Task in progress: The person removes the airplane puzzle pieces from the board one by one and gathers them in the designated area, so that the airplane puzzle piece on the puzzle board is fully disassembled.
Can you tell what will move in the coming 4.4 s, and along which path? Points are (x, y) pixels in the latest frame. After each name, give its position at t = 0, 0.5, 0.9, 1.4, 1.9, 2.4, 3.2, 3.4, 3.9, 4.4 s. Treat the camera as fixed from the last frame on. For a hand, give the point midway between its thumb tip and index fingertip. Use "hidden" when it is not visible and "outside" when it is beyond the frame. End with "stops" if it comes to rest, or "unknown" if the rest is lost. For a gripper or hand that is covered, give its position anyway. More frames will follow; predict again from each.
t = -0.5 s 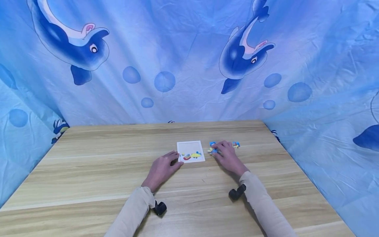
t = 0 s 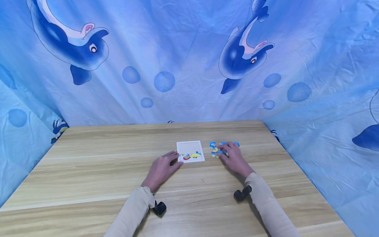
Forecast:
blue and yellow puzzle piece: (218, 151) (224, 152) (228, 153) (235, 154) (238, 154) stops
right hand: (215, 152) (220, 152) (226, 152) (233, 153) (236, 154) (237, 155) (237, 155) (237, 155) (238, 154) (235, 152)

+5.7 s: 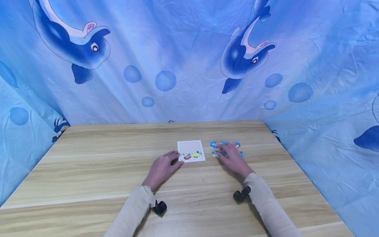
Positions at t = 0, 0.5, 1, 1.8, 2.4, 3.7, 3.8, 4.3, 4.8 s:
right hand: (214, 152) (207, 152) (201, 153) (191, 155) (182, 157) (180, 156) stops

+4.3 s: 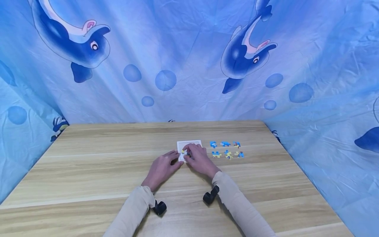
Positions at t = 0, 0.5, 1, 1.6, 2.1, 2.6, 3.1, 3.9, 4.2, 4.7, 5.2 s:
white and red corner puzzle piece: (183, 157) (184, 156) (190, 157) (199, 160) (206, 162) (212, 164) (217, 167) (219, 169) stops
right hand: (180, 154) (180, 153) (187, 154) (197, 156) (203, 159) (210, 162) (214, 165) (217, 167) stops

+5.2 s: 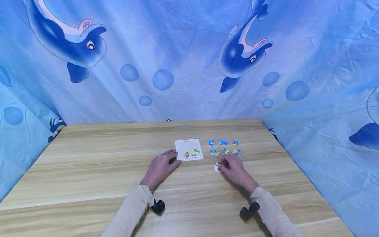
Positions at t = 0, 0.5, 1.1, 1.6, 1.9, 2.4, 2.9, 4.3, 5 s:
right hand: (216, 167) (215, 161) (205, 158) (196, 157) (193, 157) (187, 157) (184, 156) stops

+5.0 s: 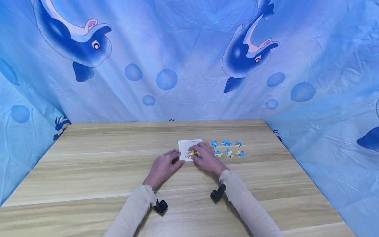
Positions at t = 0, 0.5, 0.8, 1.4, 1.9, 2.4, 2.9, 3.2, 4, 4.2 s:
white, yellow and red edge puzzle piece: (191, 155) (191, 155) (190, 155) (190, 155) (191, 155) (195, 155) (204, 155) (209, 157) (220, 160) (222, 161)
right hand: (186, 155) (186, 155) (187, 156) (187, 155) (188, 155) (193, 155) (202, 156) (207, 156) (218, 159) (221, 160)

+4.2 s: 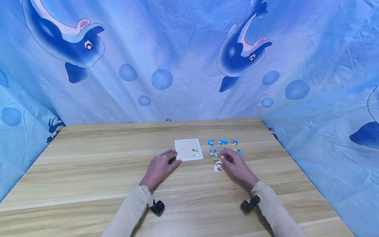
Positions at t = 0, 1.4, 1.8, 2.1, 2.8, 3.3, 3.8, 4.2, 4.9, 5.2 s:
white, yellow and red edge puzzle piece: (219, 160) (229, 165) (229, 166) (229, 166) (229, 167) (230, 166) (230, 167) (230, 167) (230, 167) hidden
right hand: (217, 159) (228, 164) (228, 165) (228, 166) (227, 166) (228, 167) (228, 165) (229, 161) (217, 156) (213, 156)

